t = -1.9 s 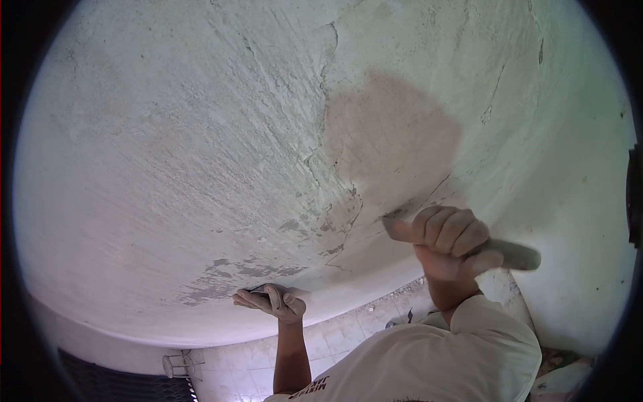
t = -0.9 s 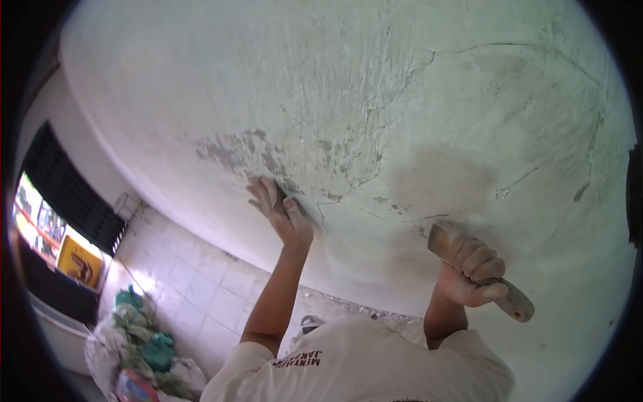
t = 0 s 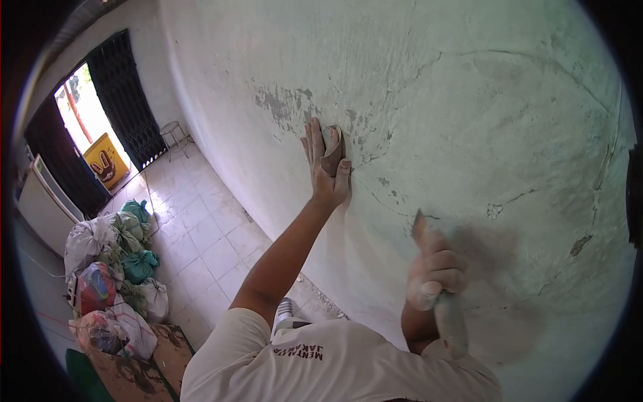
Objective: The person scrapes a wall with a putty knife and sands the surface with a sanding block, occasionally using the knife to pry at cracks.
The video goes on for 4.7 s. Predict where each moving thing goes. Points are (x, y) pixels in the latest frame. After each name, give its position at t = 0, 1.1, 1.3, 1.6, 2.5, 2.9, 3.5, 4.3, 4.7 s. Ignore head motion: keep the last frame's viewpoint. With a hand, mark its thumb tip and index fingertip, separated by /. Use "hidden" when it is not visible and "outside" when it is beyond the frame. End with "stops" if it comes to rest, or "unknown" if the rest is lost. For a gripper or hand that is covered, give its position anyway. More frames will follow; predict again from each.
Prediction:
putty knife with green handle: (439, 281) (381, 257) (369, 231) (382, 242) (388, 246) (380, 236) (388, 250) (343, 243) (377, 198)
brown sandpaper pad: (334, 153) (330, 150) (330, 151) hidden hidden hidden (332, 152) (331, 156) (318, 167)
right hand: (429, 291)/(429, 278) (356, 232)/(371, 239) (361, 214)/(373, 227) (362, 215)/(378, 233) (350, 222)/(379, 234) (351, 213)/(369, 226) (370, 227)/(384, 237) (306, 256)/(334, 234) (373, 208)/(392, 209)

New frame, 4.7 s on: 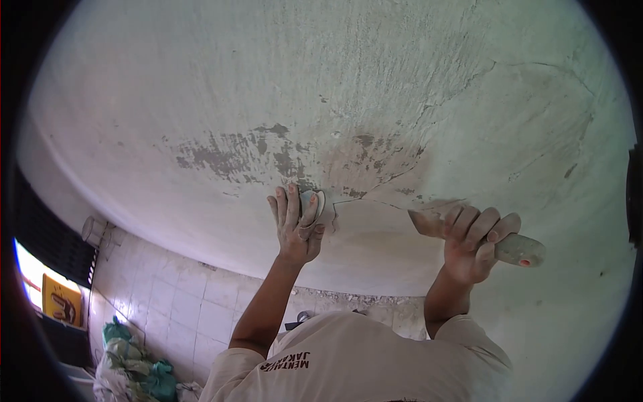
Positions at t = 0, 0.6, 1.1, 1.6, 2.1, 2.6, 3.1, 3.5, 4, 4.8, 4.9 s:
putty knife with green handle: (476, 236) (483, 213) (486, 230) (496, 257) (470, 229) (477, 231) (489, 258) (471, 216) (510, 261) (545, 257) (542, 259)
brown sandpaper pad: (311, 207) (311, 208) (312, 210) (313, 211) (313, 212) (314, 212) (311, 213) (312, 210) (320, 225) (297, 219) (293, 253)
right hand: (493, 253)/(490, 238) (511, 200)/(501, 216) (515, 239)/(506, 246) (524, 267)/(513, 270) (498, 236)/(490, 241) (508, 240)/(493, 246) (507, 263)/(497, 265) (492, 214)/(481, 223) (519, 280)/(510, 271) (546, 289)/(540, 270) (538, 293)/(538, 272)

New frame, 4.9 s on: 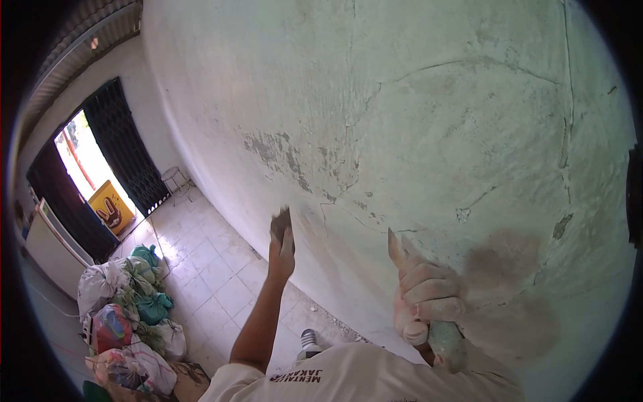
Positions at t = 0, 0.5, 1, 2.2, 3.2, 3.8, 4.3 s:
putty knife with green handle: (425, 296) (379, 272) (368, 262) (378, 242) (362, 239) (372, 248) (367, 232)
brown sandpaper pad: (280, 224) (252, 293) (261, 290) (266, 291) (269, 263) (281, 253) (285, 251)
left hand: (288, 230)/(289, 222) (251, 291)/(262, 295) (259, 287)/(270, 292) (264, 289)/(274, 292) (265, 260)/(273, 259) (277, 248)/(286, 248) (281, 246)/(289, 247)
right hand: (395, 331)/(414, 310) (352, 273)/(372, 278) (337, 244)/(360, 256) (355, 233)/(369, 241) (360, 254)/(370, 251) (370, 269)/(380, 266) (368, 249)/(374, 253)

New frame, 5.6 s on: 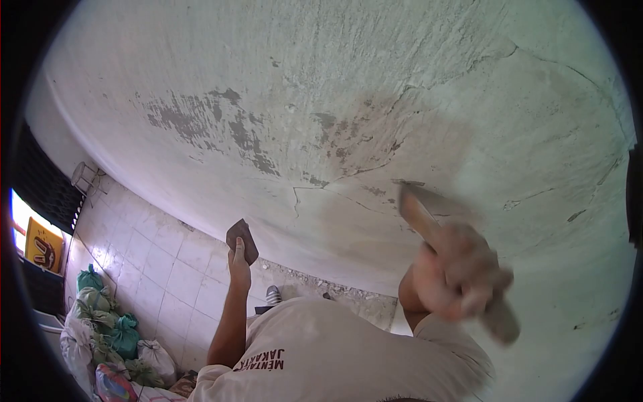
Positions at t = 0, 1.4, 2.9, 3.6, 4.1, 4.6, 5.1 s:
putty knife with green handle: (457, 261) (481, 267) (463, 254) (461, 258) (460, 263) (456, 258) (458, 258)
brown sandpaper pad: (242, 241) (241, 242) (243, 233) (214, 202) (241, 191) stops
left hand: (237, 238)/(244, 234) (239, 239)/(245, 234) (239, 228)/(245, 227) (212, 211)/(206, 186) (251, 205)/(249, 180) (255, 203)/(236, 162) (257, 203)/(241, 161)
right hand: (487, 302)/(474, 287) (507, 305)/(491, 297) (467, 267)/(459, 258) (460, 272)/(453, 262) (463, 274)/(448, 267) (460, 272)/(442, 263) (461, 275)/(444, 260)

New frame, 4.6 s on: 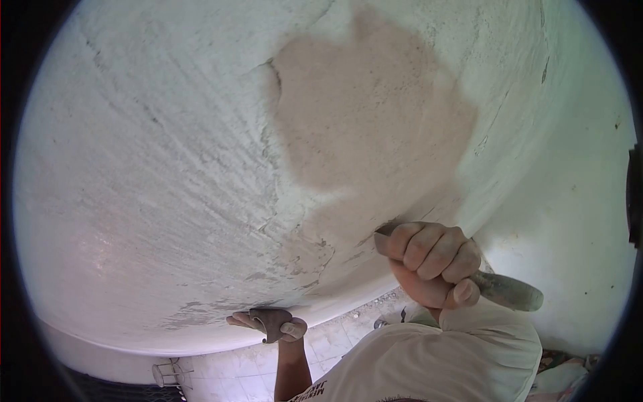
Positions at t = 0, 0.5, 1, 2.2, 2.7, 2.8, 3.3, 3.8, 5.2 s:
putty knife with green handle: (455, 270) (453, 279) (458, 287) (431, 347) (472, 322) (453, 310) (472, 276) (488, 285) (455, 265)
brown sandpaper pad: (270, 323) (270, 324) (273, 325) (389, 389) (383, 370) (380, 378) (338, 357) (319, 304) (321, 306)
left hand: (287, 324)/(245, 316) (288, 323)/(247, 312) (289, 326)/(254, 310) (398, 391)/(396, 386) (382, 372)/(384, 360) (379, 380)/(378, 369) (341, 358)/(328, 348) (332, 303)/(298, 295) (334, 304)/(303, 293)
right hand: (463, 291)/(449, 276) (461, 307)/(445, 283) (468, 308)/(444, 286) (422, 357)/(428, 355) (460, 328)/(465, 329) (439, 319)/(446, 318) (478, 287)/(459, 273) (523, 326)/(493, 295) (467, 291)/(465, 278)

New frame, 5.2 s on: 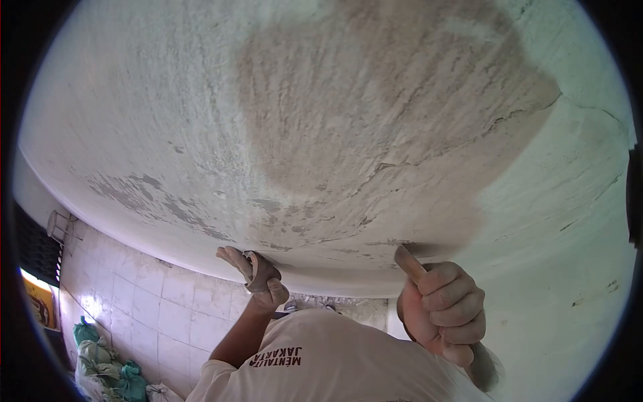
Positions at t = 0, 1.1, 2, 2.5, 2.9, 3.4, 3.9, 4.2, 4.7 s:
putty knife with green handle: (447, 314) (474, 314) (490, 323) (482, 330) (496, 333) (433, 331) (443, 333) (442, 333) (446, 327)
brown sandpaper pad: (260, 272) (261, 274) (255, 270) (259, 272) (254, 272) (253, 265) (250, 272) (245, 277) (240, 275)
left hand: (273, 278)/(252, 248) (274, 280)/(255, 250) (271, 274)/(244, 250) (280, 269)/(242, 252) (278, 268)/(241, 255) (277, 266)/(244, 251) (268, 280)/(251, 254) (252, 274)/(252, 264) (252, 278)/(250, 265)
right hand: (451, 340)/(443, 330) (491, 344)/(463, 329) (493, 349)/(459, 324) (484, 334)/(463, 321) (502, 350)/(480, 323) (453, 373)/(424, 330) outside/(432, 355) (464, 392)/(426, 353) (481, 387)/(433, 343)

